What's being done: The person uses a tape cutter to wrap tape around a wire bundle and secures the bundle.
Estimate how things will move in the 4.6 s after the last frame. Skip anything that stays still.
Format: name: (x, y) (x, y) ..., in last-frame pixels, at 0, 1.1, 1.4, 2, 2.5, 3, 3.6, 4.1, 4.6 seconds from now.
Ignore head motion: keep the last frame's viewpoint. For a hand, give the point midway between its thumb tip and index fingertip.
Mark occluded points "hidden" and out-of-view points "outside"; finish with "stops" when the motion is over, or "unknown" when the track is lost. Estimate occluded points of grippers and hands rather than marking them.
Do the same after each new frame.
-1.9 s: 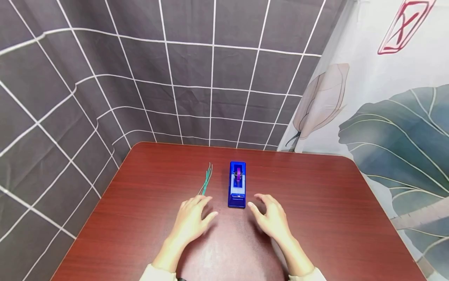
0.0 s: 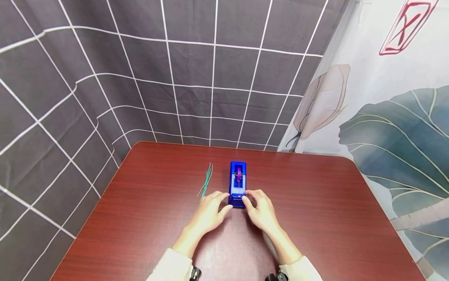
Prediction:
clear tape strip: hidden hidden hidden hidden (238, 183) (238, 187) (239, 194) (238, 197) (238, 202)
right hand: (247, 196) (243, 194) (242, 195) (241, 194) (243, 189) (242, 196) (241, 204) (240, 209) (239, 217)

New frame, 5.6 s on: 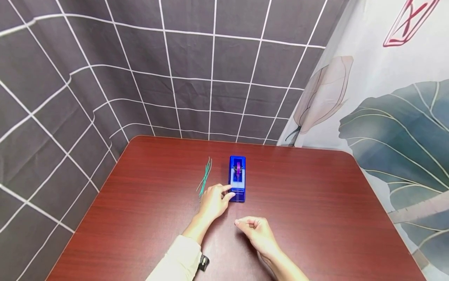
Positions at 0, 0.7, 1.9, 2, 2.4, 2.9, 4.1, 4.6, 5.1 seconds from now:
green wire bundle: (206, 177) (206, 177) (205, 178) (205, 179) (207, 179) (207, 180) (203, 183) (201, 186) (199, 194)
left hand: (236, 190) (228, 189) (209, 183) (208, 185) (202, 186) (200, 186) (199, 190) (199, 191) (196, 200)

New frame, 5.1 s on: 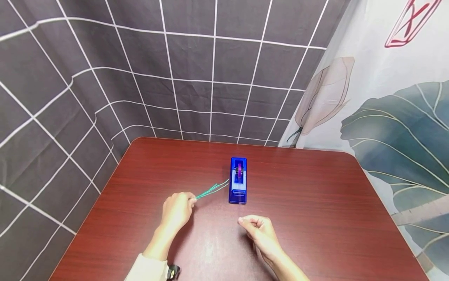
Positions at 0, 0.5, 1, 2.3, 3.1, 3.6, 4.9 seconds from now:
green wire bundle: (200, 196) (200, 203) (211, 206) (236, 212) stops
left hand: (197, 202) (198, 208) (208, 211) (231, 215) (232, 218) (231, 218) (234, 214)
right hand: (241, 224) (243, 220) (241, 215) (236, 219) (232, 221) (232, 223) (236, 220)

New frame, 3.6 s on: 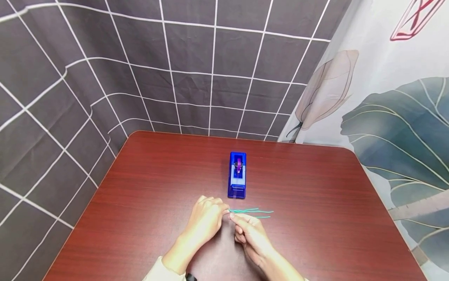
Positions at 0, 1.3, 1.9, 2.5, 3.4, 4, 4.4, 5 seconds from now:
right hand: (231, 219) (235, 215) (235, 215) (236, 210) (241, 206) (243, 208) (246, 210) (247, 210)

